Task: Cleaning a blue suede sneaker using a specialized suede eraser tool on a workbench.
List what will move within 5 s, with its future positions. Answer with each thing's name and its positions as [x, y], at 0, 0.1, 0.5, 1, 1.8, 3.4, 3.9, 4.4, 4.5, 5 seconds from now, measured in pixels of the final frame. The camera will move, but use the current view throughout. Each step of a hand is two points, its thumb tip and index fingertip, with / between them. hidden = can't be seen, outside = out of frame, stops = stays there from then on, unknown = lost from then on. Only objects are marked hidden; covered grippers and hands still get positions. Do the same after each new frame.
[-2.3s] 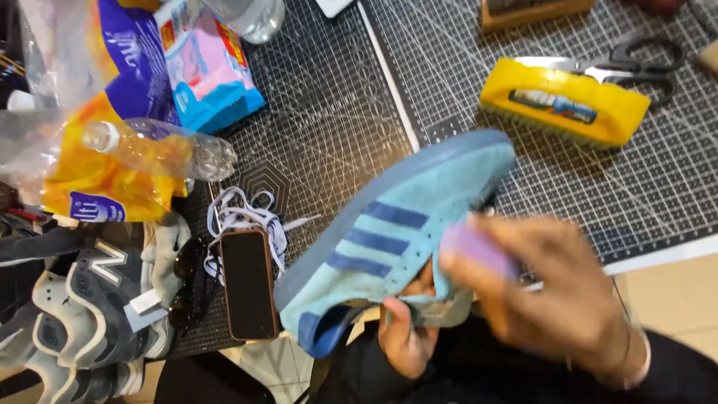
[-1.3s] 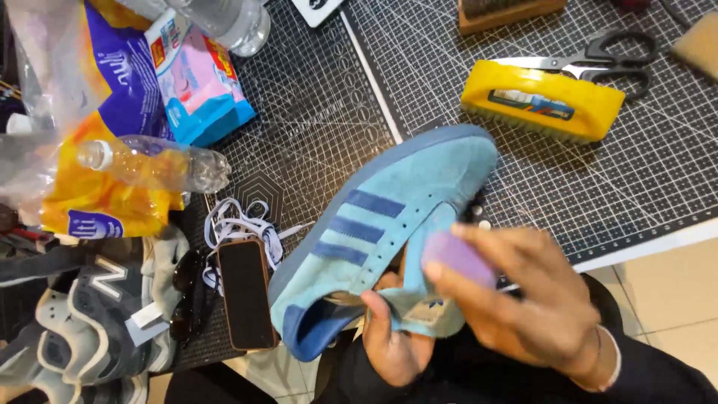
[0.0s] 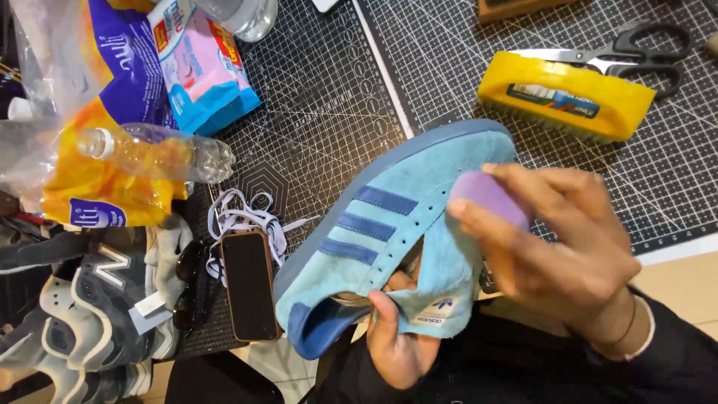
blue suede sneaker: [395, 228] [391, 230] [395, 230] [393, 233] [378, 193] [404, 208] [407, 210] [402, 219] [406, 206] [398, 206]
purple suede eraser: [489, 202] [464, 256] [485, 228] [478, 271] [486, 187] [433, 258] [412, 298] [457, 246] [427, 275] [394, 303]
left hand: [373, 291]/[417, 297] [368, 294]/[412, 305] [374, 296]/[417, 312] [375, 294]/[418, 306] [305, 285]/[333, 199] [344, 270]/[394, 240] [381, 298]/[387, 286] [332, 277]/[388, 235] [334, 277]/[389, 246] [322, 279]/[386, 225]
right hand: [472, 198]/[459, 204] [470, 282]/[435, 264] [474, 246]/[456, 223] [477, 300]/[448, 282] [471, 204]/[486, 168] [411, 285]/[412, 268] [403, 310]/[409, 287] [456, 248]/[464, 236] [415, 296]/[418, 280] [386, 321]/[385, 309]

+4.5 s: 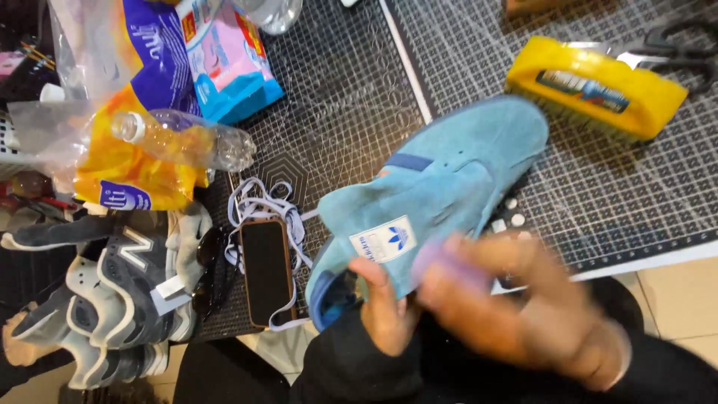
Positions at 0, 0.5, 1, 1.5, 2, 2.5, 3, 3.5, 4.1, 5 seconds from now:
blue suede sneaker: [424, 204] [421, 203] [422, 199] [422, 204] [416, 198] [429, 213] [426, 219] [429, 216] [433, 215] [433, 222]
purple suede eraser: [451, 267] [418, 292] [475, 219] [456, 242] [461, 245] [529, 187] [421, 338] [534, 299] [529, 290] [542, 204]
left hand: [352, 270]/[405, 244] [344, 269]/[406, 222] [348, 269]/[415, 217] [344, 270]/[403, 306] [334, 268]/[380, 312] [344, 274]/[364, 211] [443, 289]/[465, 284] [378, 258]/[417, 226] [375, 257]/[415, 219] [390, 274]/[420, 235]
right hand: [437, 288]/[442, 271] [409, 310]/[410, 297] [438, 246]/[459, 235] [440, 265]/[449, 247] [438, 258]/[453, 236] [495, 198]/[514, 180] [445, 353]/[467, 319] [509, 275]/[506, 197] [505, 268]/[481, 208] [518, 230]/[524, 169]

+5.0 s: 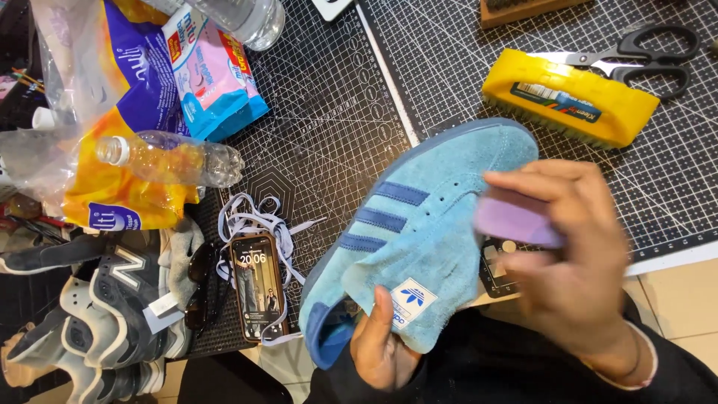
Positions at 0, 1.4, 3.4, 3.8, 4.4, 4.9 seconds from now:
blue suede sneaker: [417, 233] [368, 247] [406, 234] [404, 235] stops
purple suede eraser: [518, 218] [464, 219] [476, 216] [502, 204] [485, 217] [462, 208]
left hand: [375, 289]/[406, 247] [395, 296]/[410, 254] [402, 289]/[427, 280] [378, 281]/[388, 246] [362, 275]/[375, 240] [366, 274]/[383, 240]
right hand: [494, 246]/[500, 181] [462, 250]/[456, 199] [457, 244]/[452, 212] [506, 201]/[463, 223] [465, 229]/[468, 196] [443, 222]/[445, 199]

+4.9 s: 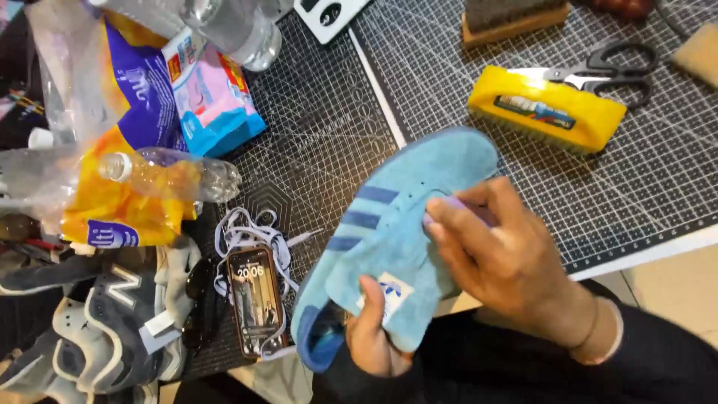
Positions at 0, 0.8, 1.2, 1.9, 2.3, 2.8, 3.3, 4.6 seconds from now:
blue suede sneaker: [396, 239] [383, 239] [390, 237] [390, 239] [402, 235] [392, 221] [401, 216] [399, 202]
purple suede eraser: [454, 210] [467, 178] [468, 208] [436, 201] [409, 306] [471, 219] [420, 284] [422, 273]
left hand: [365, 281]/[379, 249] [372, 267]/[365, 233] [375, 264]/[378, 229] [349, 260]/[373, 238] [330, 263]/[378, 255] [344, 249]/[385, 225] [339, 238]/[390, 227] [343, 230]/[391, 215]
right hand: [437, 224]/[438, 202] [455, 207]/[440, 163] [453, 240]/[434, 204] [404, 215]/[405, 201] [411, 300]/[392, 301] [443, 239]/[441, 222] [403, 297]/[395, 283] [405, 298]/[393, 277]

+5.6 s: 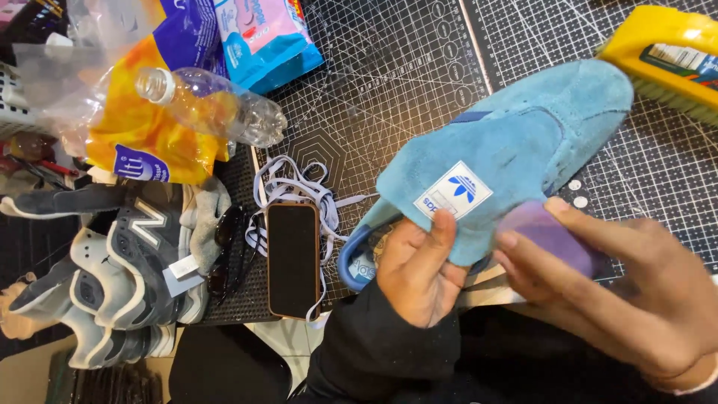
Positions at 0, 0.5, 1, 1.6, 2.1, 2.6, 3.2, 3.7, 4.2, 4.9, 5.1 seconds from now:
blue suede sneaker: [489, 168] [487, 165] [479, 170] [479, 168] [487, 172] [481, 171] [480, 178] [470, 164] [474, 165] [467, 190] [480, 180]
purple suede eraser: [545, 239] [492, 256] [504, 239] [523, 213] [509, 251] [544, 202] [585, 178] [523, 186] [537, 167] [524, 209] [441, 262]
left hand: [441, 213]/[475, 185] [443, 212]/[474, 204] [471, 260]/[445, 182] [474, 267]/[446, 187] [451, 252]/[446, 201] [422, 225]/[437, 200] [429, 226]/[441, 193] [430, 234]/[435, 199] [404, 221]/[393, 176] [420, 209]/[445, 191] [419, 189]/[431, 223]
right hand: [517, 297]/[500, 238] [507, 296]/[477, 263] unknown

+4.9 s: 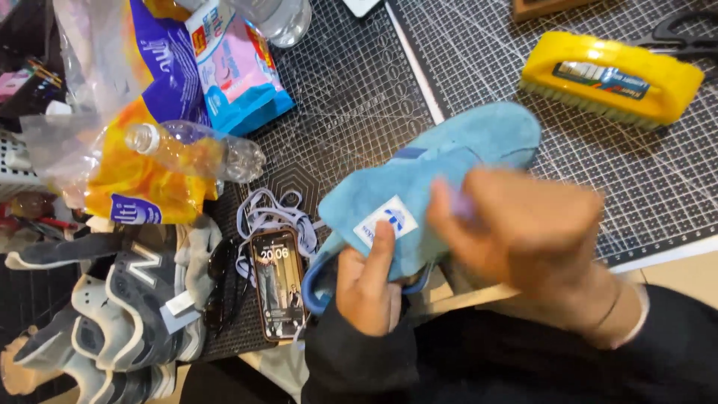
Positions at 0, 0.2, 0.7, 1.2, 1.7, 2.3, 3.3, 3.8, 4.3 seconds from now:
blue suede sneaker: [421, 196] [431, 186] [414, 182] [410, 225] [417, 224] [420, 207] [435, 213] [442, 215] [437, 210]
purple suede eraser: [460, 205] [392, 258] [378, 229] [365, 200] [351, 172] [463, 149] [486, 275] [423, 342] [483, 263]
left hand: [380, 217]/[404, 200] [379, 200]/[395, 230] [370, 207]/[403, 199] [392, 240]/[348, 178] [390, 229]/[381, 203] [388, 214]/[396, 185] [433, 279]/[456, 256] [449, 307]/[447, 308] [437, 283]/[444, 232]
right hand: [435, 169]/[482, 217] [373, 274]/[429, 249] [399, 254]/[424, 232] [340, 192]/[383, 169] [318, 197]/[376, 181] [441, 183]/[466, 138] [457, 272]/[498, 224] [411, 326]/[419, 307] [448, 279]/[478, 225]

